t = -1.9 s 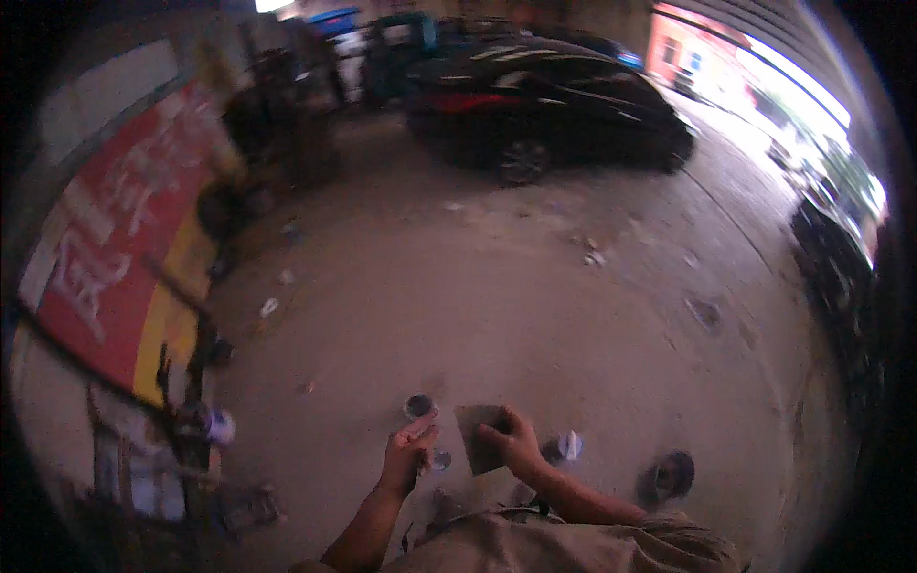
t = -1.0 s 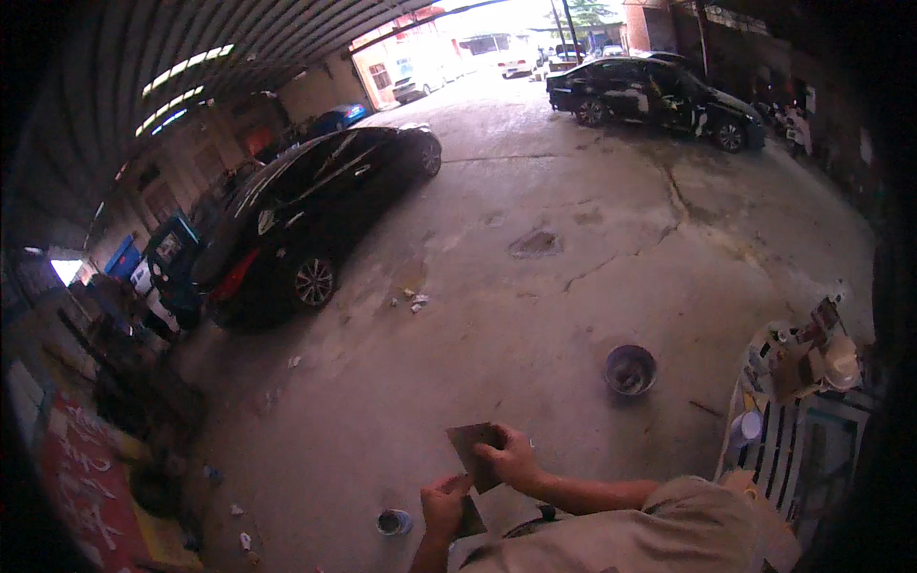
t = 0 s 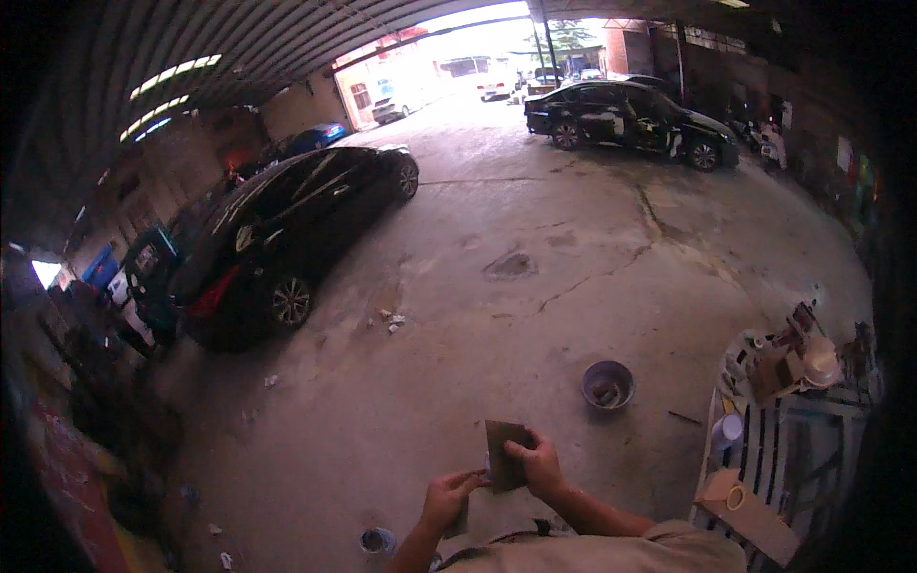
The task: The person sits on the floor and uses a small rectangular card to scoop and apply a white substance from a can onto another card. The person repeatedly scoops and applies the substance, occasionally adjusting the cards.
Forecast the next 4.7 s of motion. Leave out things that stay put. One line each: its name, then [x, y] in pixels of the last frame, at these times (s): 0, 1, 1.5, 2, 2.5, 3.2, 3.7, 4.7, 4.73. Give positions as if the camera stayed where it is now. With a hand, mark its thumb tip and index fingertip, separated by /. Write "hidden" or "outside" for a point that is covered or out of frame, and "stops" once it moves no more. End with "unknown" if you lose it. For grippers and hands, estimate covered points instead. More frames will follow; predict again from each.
rectangular metal scraper card: [457, 520] [432, 539] [398, 517] [428, 526] [432, 495] [466, 498] [465, 497] [447, 476] [446, 477]
rectangular metal scraper card: [506, 456] [469, 503] [482, 482] [503, 472] [475, 432] [491, 442] [492, 457] [497, 495] [497, 496]
left hand: [476, 477]/[482, 478] [441, 502]/[441, 501] [394, 487]/[400, 490] [408, 504]/[430, 514] [416, 475]/[418, 466] [455, 475]/[446, 469] [454, 473]/[444, 467] [435, 455]/[428, 451] [433, 453]/[427, 449]
right hand: [508, 445]/[506, 434] [467, 498]/[463, 485] [483, 473]/[475, 467] [475, 464]/[464, 469] [467, 399]/[421, 397] [492, 401]/[450, 386] [492, 424]/[449, 395] [495, 471]/[459, 484] [486, 483]/[455, 489]

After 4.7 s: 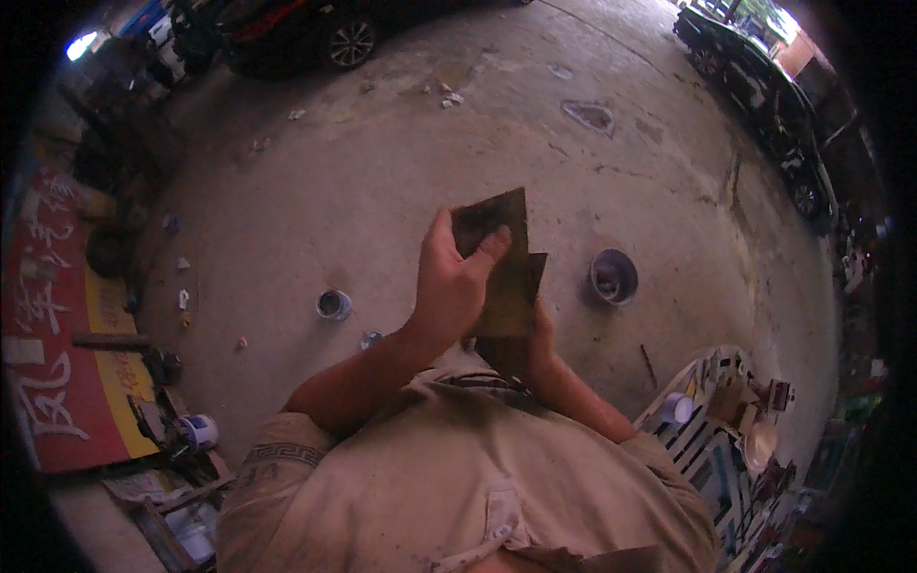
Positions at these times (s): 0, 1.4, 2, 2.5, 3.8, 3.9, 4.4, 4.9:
rectangular metal scraper card: [499, 265] [511, 323] [516, 298] [504, 266] [534, 298] [533, 279] [507, 288] [492, 279]
rectangular metal scraper card: [521, 318] [566, 270] [560, 275] [535, 303] [575, 289] [559, 303] [575, 293] [513, 328]
left hand: [503, 228]/[490, 220] [525, 282]/[509, 262] [524, 264]/[510, 245] [514, 229]/[500, 212] [546, 259]/[535, 248] [545, 244]/[535, 232] [517, 249]/[517, 251] [510, 259]/[507, 238]
right hand: [521, 296]/[478, 285] [606, 216]/[553, 181] [587, 233]/[550, 191] [554, 256]/[518, 221] [591, 251]/[557, 217] [579, 263]/[545, 233] [615, 257]/[584, 264] [533, 262]/[487, 274]

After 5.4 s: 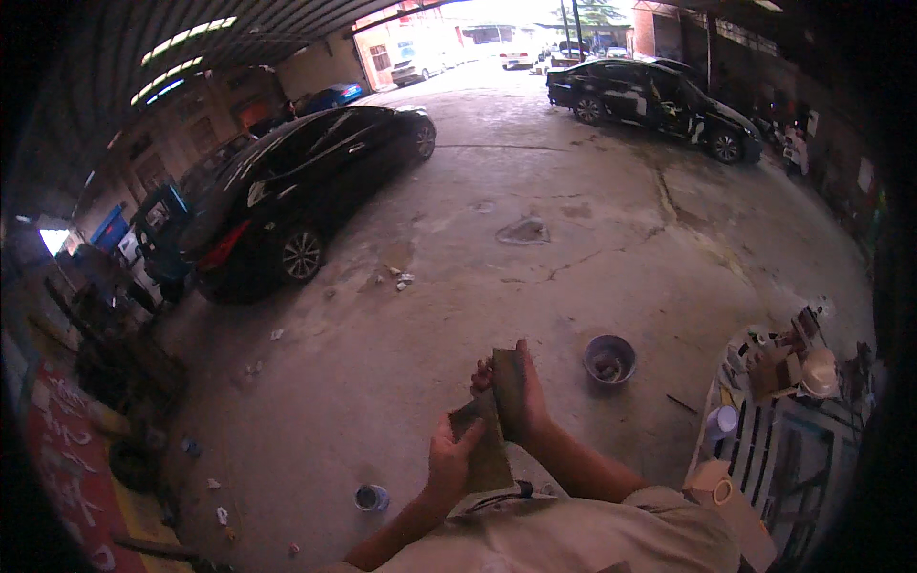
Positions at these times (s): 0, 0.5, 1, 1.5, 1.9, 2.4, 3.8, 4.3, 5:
rectangular metal scraper card: [481, 446] [470, 448] [454, 431] [440, 422] [467, 441] [453, 434] [439, 453] [414, 505] [481, 493]
rectangular metal scraper card: [510, 394] [476, 418] [472, 438] [467, 441] [503, 408] [501, 446] [454, 413] [495, 453] [526, 470]
left hand: [476, 421]/[477, 412] [463, 418]/[457, 408] [448, 409]/[445, 399] [430, 398]/[431, 389] [457, 415]/[457, 406] [441, 411]/[437, 399] [430, 462]/[417, 449] [397, 498]/[403, 502] [483, 472]/[482, 482]
right hand: [523, 346]/[487, 365] [473, 376]/[446, 379] [470, 402]/[448, 401] [465, 414]/[451, 411] [513, 357]/[469, 369] [481, 399]/[451, 402] [458, 393]/[455, 387] [484, 441]/[488, 440] [524, 457]/[527, 460]

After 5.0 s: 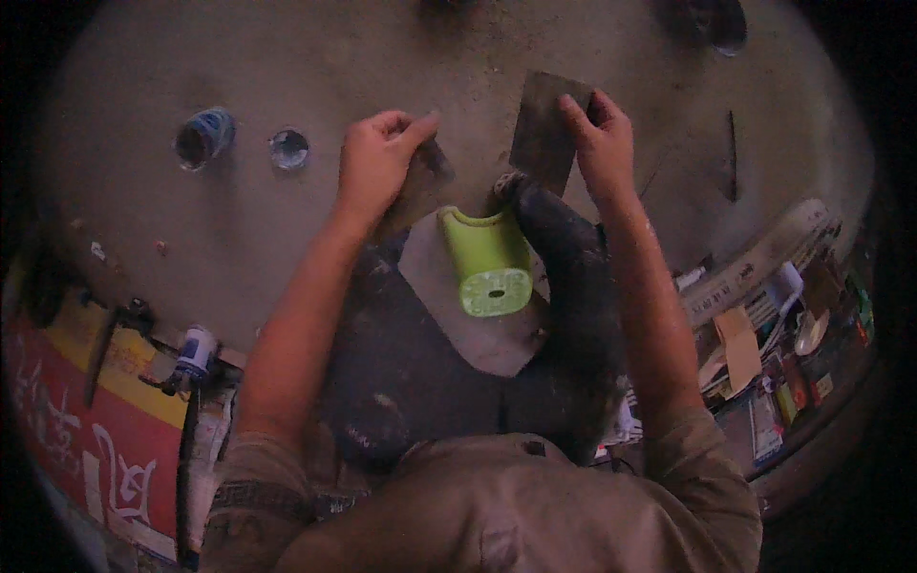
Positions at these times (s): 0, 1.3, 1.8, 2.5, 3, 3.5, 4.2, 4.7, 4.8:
rectangular metal scraper card: [415, 186] [452, 253] [466, 189] [504, 192] [510, 210] [483, 225] [461, 185] [524, 238] [531, 254]
rectangular metal scraper card: [549, 135] [576, 280] [595, 146] [583, 120] [643, 109] [590, 159] [593, 166] [662, 126] [722, 124]
left hand: [430, 116]/[420, 141] [508, 224]/[509, 210] [512, 130]/[512, 131] [548, 111]/[538, 106] [558, 147]/[536, 144] [552, 181]/[535, 171] [518, 110]/[504, 99] [585, 191]/[576, 181] [592, 212]/[577, 199]
right hand: [559, 103]/[559, 106] [588, 279]/[581, 254] [619, 123]/[613, 109] [616, 90]/[600, 72] [695, 102]/[676, 79] [615, 131]/[600, 109] [621, 138]/[610, 122] [717, 122]/[706, 94] [776, 137]/[767, 102]

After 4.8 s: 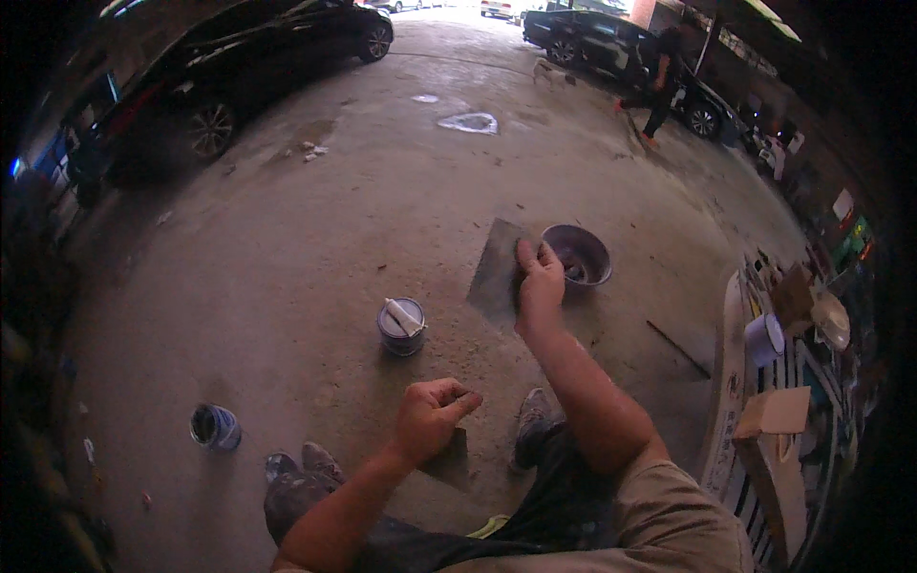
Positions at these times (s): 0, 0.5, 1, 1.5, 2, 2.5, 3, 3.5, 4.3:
rectangular metal scraper card: [446, 456] [403, 440] [356, 397] [393, 411] [392, 379] [409, 337] [409, 380] [433, 295] [362, 341]
rectangular metal scraper card: [503, 275] [447, 344] [437, 378] [464, 430] [472, 399] [482, 373] [478, 393] [501, 358] [490, 339]
left hand: [468, 390]/[464, 397] [443, 387]/[439, 385] [361, 327]/[369, 338] [384, 333]/[378, 348] [341, 310]/[343, 326] [310, 314]/[311, 326] [399, 365]/[393, 360] [352, 322]/[366, 356] [362, 334]/[362, 325]
right hand: [520, 242]/[513, 237] [445, 311]/[435, 306] [425, 346]/[415, 344] [393, 403]/[406, 406] [416, 365]/[433, 371] [439, 329]/[439, 337] [433, 362]/[445, 364] [460, 306]/[465, 313] [485, 287]/[458, 314]

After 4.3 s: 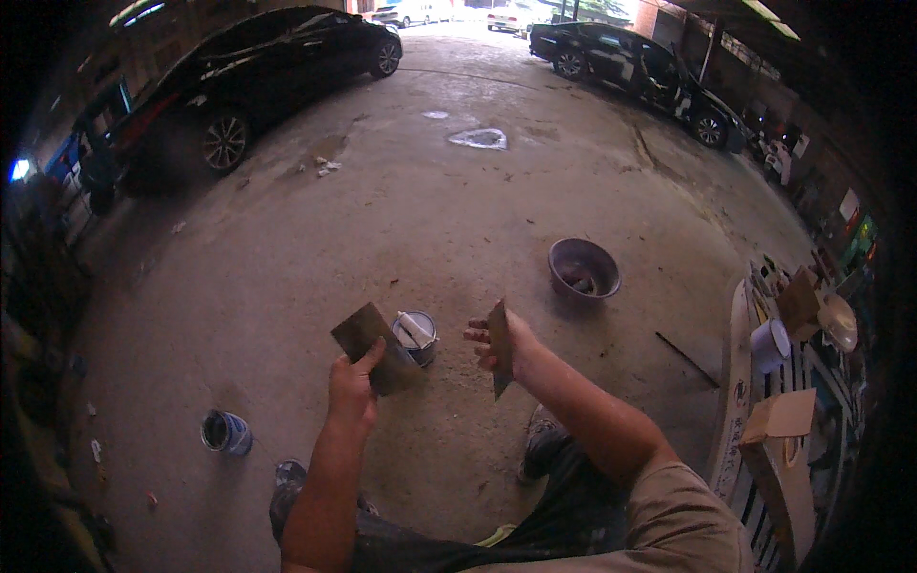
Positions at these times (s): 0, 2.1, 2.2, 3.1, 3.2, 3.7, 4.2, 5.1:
rectangular metal scraper card: [377, 348] [362, 358] [362, 359] [381, 354] [384, 354] [395, 364] [408, 386] [422, 394]
rectangular metal scraper card: [500, 348] [389, 408] [389, 408] [397, 388] [400, 386] [405, 378] [409, 369] [419, 360]
left hand: [377, 341]/[377, 333] [341, 342]/[356, 323] [340, 342]/[356, 323] [373, 347]/[390, 329] [372, 351]/[396, 334] [384, 348]/[413, 335] [386, 351]/[416, 336] [394, 358]/[423, 343]
right hand: [495, 298]/[469, 324] [407, 418]/[378, 396] [407, 418]/[378, 395] [403, 391]/[391, 362] [406, 385]/[395, 357] [407, 366]/[397, 347] [413, 360]/[401, 343] [421, 357]/[412, 331]

